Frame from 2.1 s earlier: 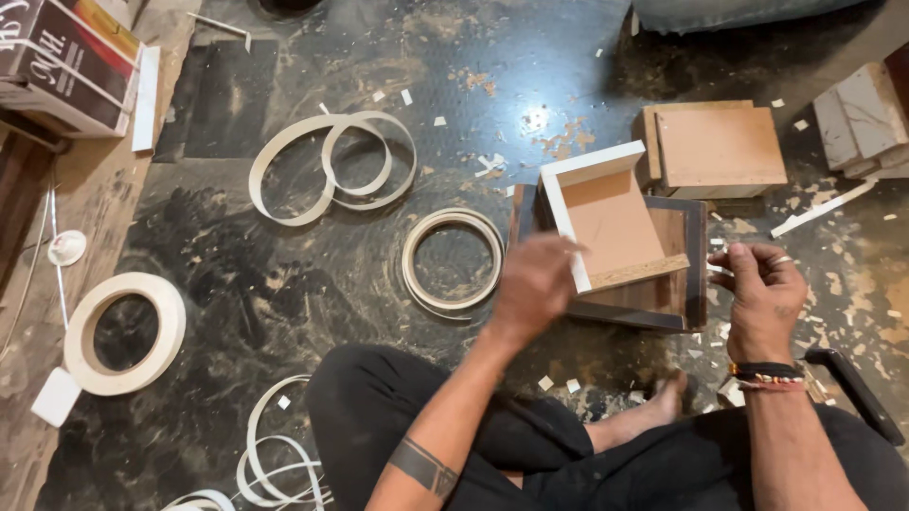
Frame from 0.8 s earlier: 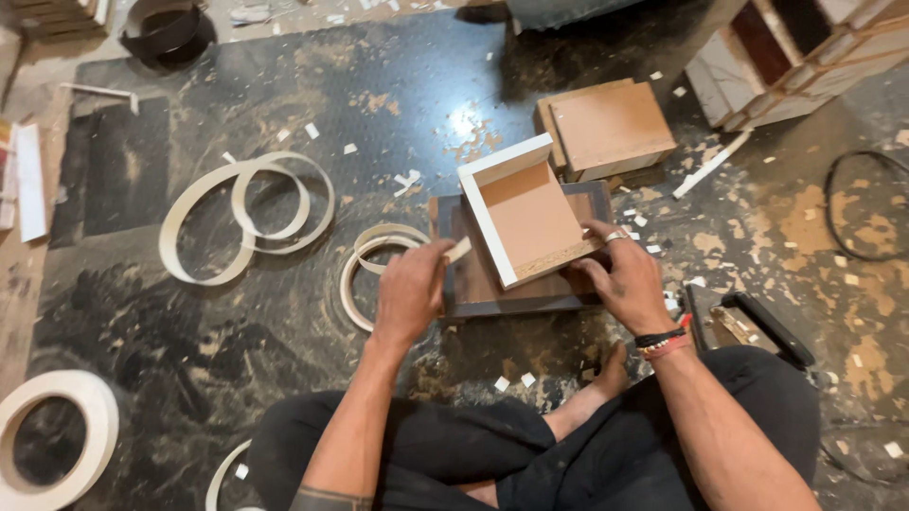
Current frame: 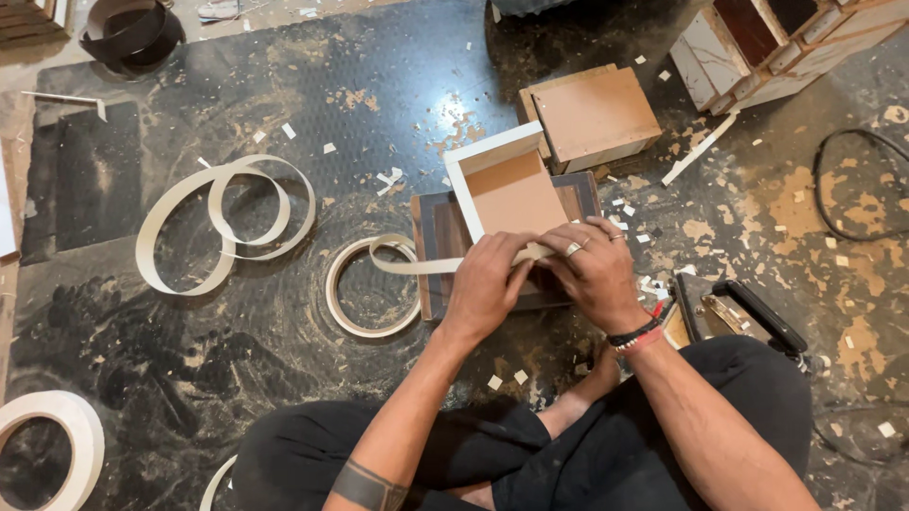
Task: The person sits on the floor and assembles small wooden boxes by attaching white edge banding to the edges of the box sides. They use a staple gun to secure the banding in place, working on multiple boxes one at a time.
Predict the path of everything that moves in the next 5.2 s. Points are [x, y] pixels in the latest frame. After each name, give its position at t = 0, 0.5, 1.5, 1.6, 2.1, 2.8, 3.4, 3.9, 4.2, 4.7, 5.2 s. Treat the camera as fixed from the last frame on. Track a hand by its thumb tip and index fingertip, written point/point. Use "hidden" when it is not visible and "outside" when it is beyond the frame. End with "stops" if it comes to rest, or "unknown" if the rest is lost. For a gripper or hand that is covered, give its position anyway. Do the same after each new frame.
small wooden box with white edges: [507, 192] [514, 198] [520, 188] [520, 187] [521, 187] [518, 189] [508, 191] [494, 186] stops
thin coil of white edge banding: [376, 284] [376, 287] [380, 286] [379, 285] [377, 286] [369, 289] [369, 292] [364, 292] stops
metal clothes iron with black handle: [736, 315] [736, 315] [736, 315] [736, 315] [736, 315] [720, 299] [607, 234] [543, 254] [533, 257] [586, 248] [534, 263]
left hand: [529, 265]/[533, 239] [494, 277]/[503, 254] [506, 265]/[515, 250] [508, 264]/[519, 248] [515, 259]/[529, 246] [514, 257]/[530, 247] [517, 257]/[531, 247] [481, 269]/[491, 253] [480, 256]/[475, 252] [482, 251]/[480, 251] [482, 251]/[482, 252]
right hand: [543, 260]/[542, 236] [578, 248]/[572, 227] [582, 241]/[577, 221] [581, 240]/[576, 222] [606, 240]/[609, 204] [719, 265]/[734, 267] [595, 172]/[618, 167] [526, 188]/[557, 186] [515, 192]/[547, 188] [574, 183]/[602, 175] [519, 200]/[542, 192]

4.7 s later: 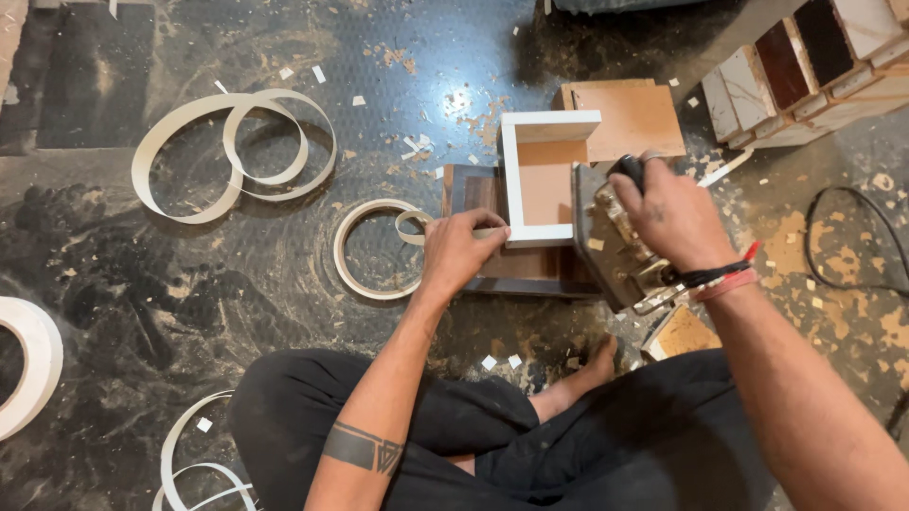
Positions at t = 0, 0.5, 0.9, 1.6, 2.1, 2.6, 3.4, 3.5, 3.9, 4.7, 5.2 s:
metal clothes iron with black handle: [625, 238] [577, 242] [564, 245] [560, 243] [563, 241] [569, 237] [575, 238] [579, 237] [660, 243] [705, 321] [725, 314]
left hand: [507, 229]/[503, 229] [507, 229]/[504, 231] [509, 228]/[505, 234] [508, 228]/[499, 233] [505, 225]/[500, 224] [473, 247]/[464, 238] [471, 224]/[476, 209] [482, 227]/[485, 212] [516, 239]/[518, 227] [567, 236]/[579, 227] [569, 246]/[583, 207]
right hand: [614, 178]/[638, 177] [562, 183]/[581, 181] [549, 180]/[572, 178] [546, 182]/[571, 177] [542, 181]/[568, 179] [542, 181]/[570, 183] [539, 187]/[566, 187] [548, 184]/[575, 185] [650, 182]/[675, 181] [688, 300]/[701, 309] [675, 268]/[696, 264]

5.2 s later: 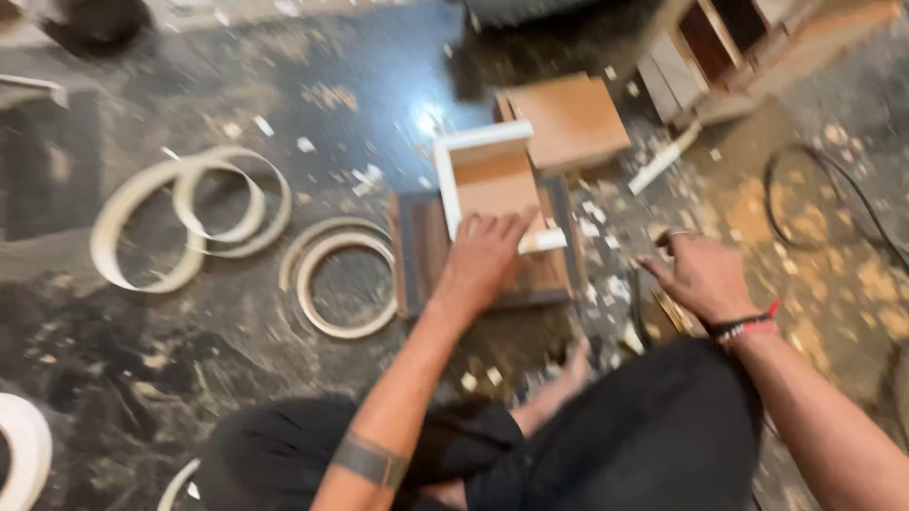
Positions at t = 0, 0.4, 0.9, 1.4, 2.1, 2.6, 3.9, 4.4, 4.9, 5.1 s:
left hand: [522, 257]/[528, 217] [483, 202]/[478, 170] [543, 222]/[523, 182] [502, 263]/[498, 228] [506, 265]/[503, 225] [506, 263]/[502, 233] [506, 260]/[501, 237] [496, 258]/[498, 240] [506, 263]/[503, 244] [505, 261]/[502, 244]
right hand: [635, 259]/[657, 251] [485, 203]/[499, 210] [536, 173]/[522, 188] [518, 197]/[521, 195] [567, 190]/[551, 181] [569, 237]/[565, 239] [576, 237]/[579, 241] [504, 206]/[517, 210] [533, 203]/[541, 203] [530, 201]/[539, 210]

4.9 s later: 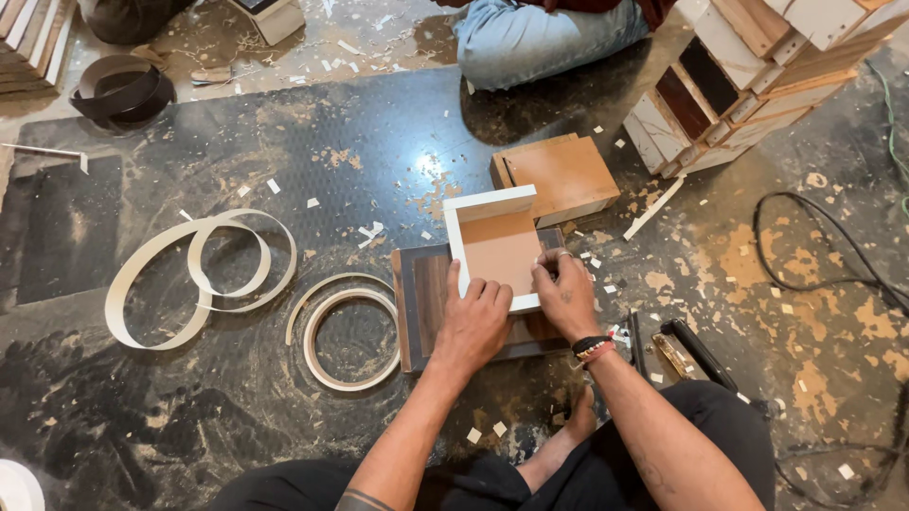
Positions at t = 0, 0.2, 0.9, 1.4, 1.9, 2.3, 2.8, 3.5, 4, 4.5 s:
small wooden box with white edges: [497, 250] [496, 249] [492, 251] [493, 244] [496, 252] [475, 240] [362, 166] stops
small wooden box with raw chipboard edges: [560, 177] [560, 177] [560, 177] [560, 177] [560, 177] [560, 177] [560, 177] [560, 177] [560, 176] [588, 203]
left hand: [508, 316]/[504, 298] [507, 314]/[503, 298] [486, 326]/[479, 283] [482, 326]/[467, 274] [477, 324]/[495, 295] [459, 302]/[463, 271] [344, 298]/[338, 291] [358, 269]/[335, 271] [365, 278]/[354, 260] [363, 264]/[358, 235]
right hand: [531, 258]/[539, 257] [528, 256]/[538, 264] [529, 264]/[534, 257] [485, 286]/[493, 238] [535, 262]/[547, 232] [576, 250]/[575, 238] [552, 271]/[556, 269] [575, 237]/[570, 257] [524, 212]/[548, 181] [565, 245]/[580, 204]

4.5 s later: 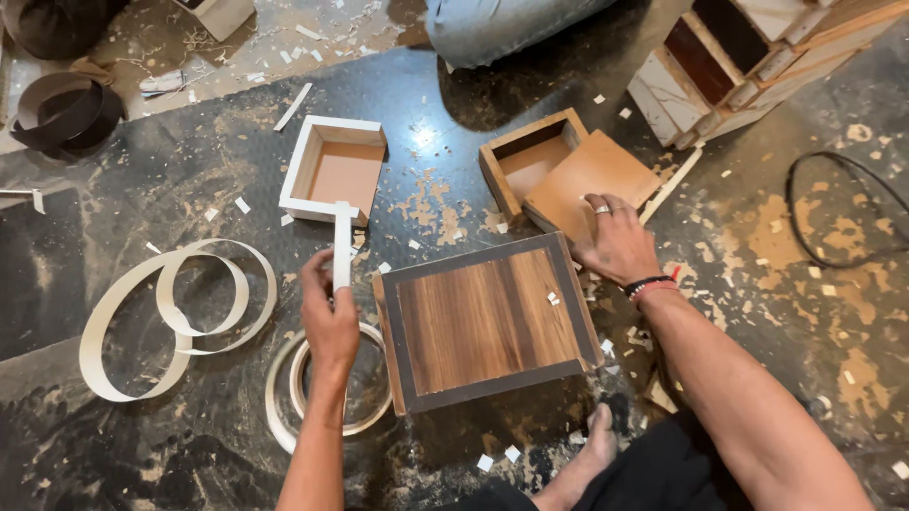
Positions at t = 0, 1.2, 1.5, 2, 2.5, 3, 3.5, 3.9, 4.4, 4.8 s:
thin coil of white edge banding: [334, 380] [313, 410] [301, 422] [313, 387] [320, 388] [325, 393] [327, 399] [321, 401] [330, 386] [333, 386]
small wooden box with raw chipboard edges: [592, 189] [598, 199] [499, 251] [476, 280] [487, 278] [490, 279] [485, 278] [485, 282] [485, 278] [480, 276]
left hand: [343, 289]/[335, 256] [427, 341]/[415, 307] [406, 342]/[398, 307] [442, 349]/[443, 316] [451, 345]/[451, 318] [444, 338]/[441, 315] [454, 336]/[451, 312] [468, 349]/[466, 318] [477, 340]/[478, 312] [481, 340]/[483, 311]
right hand: [569, 241]/[583, 192] [669, 244]/[662, 208] [566, 266]/[574, 238] [531, 323]/[518, 302] [550, 317]/[567, 264] [542, 315]/[568, 262] [539, 314]/[564, 257] [550, 318]/[567, 267] [554, 317]/[555, 288] [558, 316]/[556, 291]

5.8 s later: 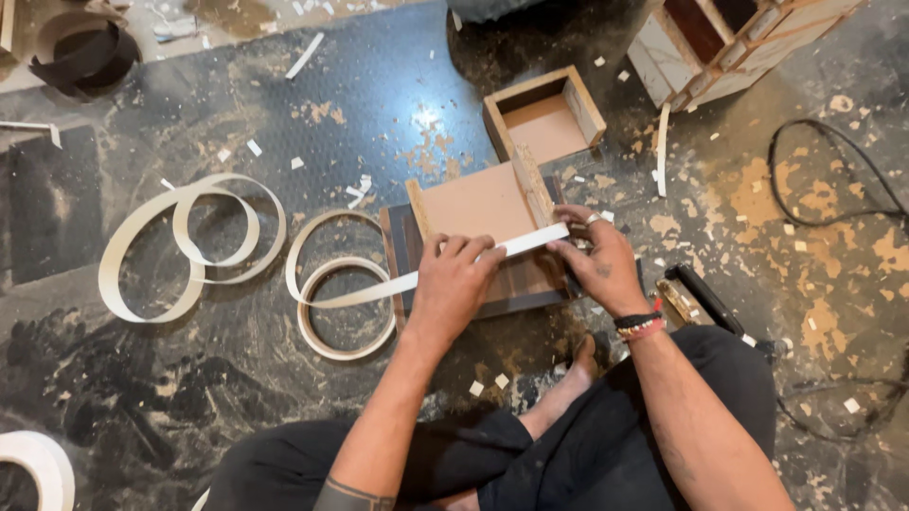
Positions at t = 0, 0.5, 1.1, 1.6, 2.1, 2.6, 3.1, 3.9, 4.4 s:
metal clothes iron with black handle: [689, 299] [684, 299] [652, 240] [563, 238] [506, 256] [576, 237] [486, 267] [471, 271] [470, 276]
small wooden box with raw chipboard edges: [480, 207] [480, 209] [481, 210] [477, 212] [458, 221] [476, 214] [460, 209] stops
left hand: [489, 268]/[499, 251] [487, 265]/[501, 249] [486, 266]/[501, 249] [487, 263]/[499, 251] [457, 278]/[457, 265] [458, 275]/[457, 269] [435, 266]/[430, 253] [434, 266]/[431, 274] [434, 265]/[434, 273]
right hand: [553, 247]/[559, 216] [689, 269]/[703, 280] [646, 210]/[663, 198] [552, 181]/[576, 163] [489, 206]/[515, 185] [566, 179]/[599, 175] [475, 215]/[505, 202] [459, 223]/[485, 211] [459, 229]/[471, 215]

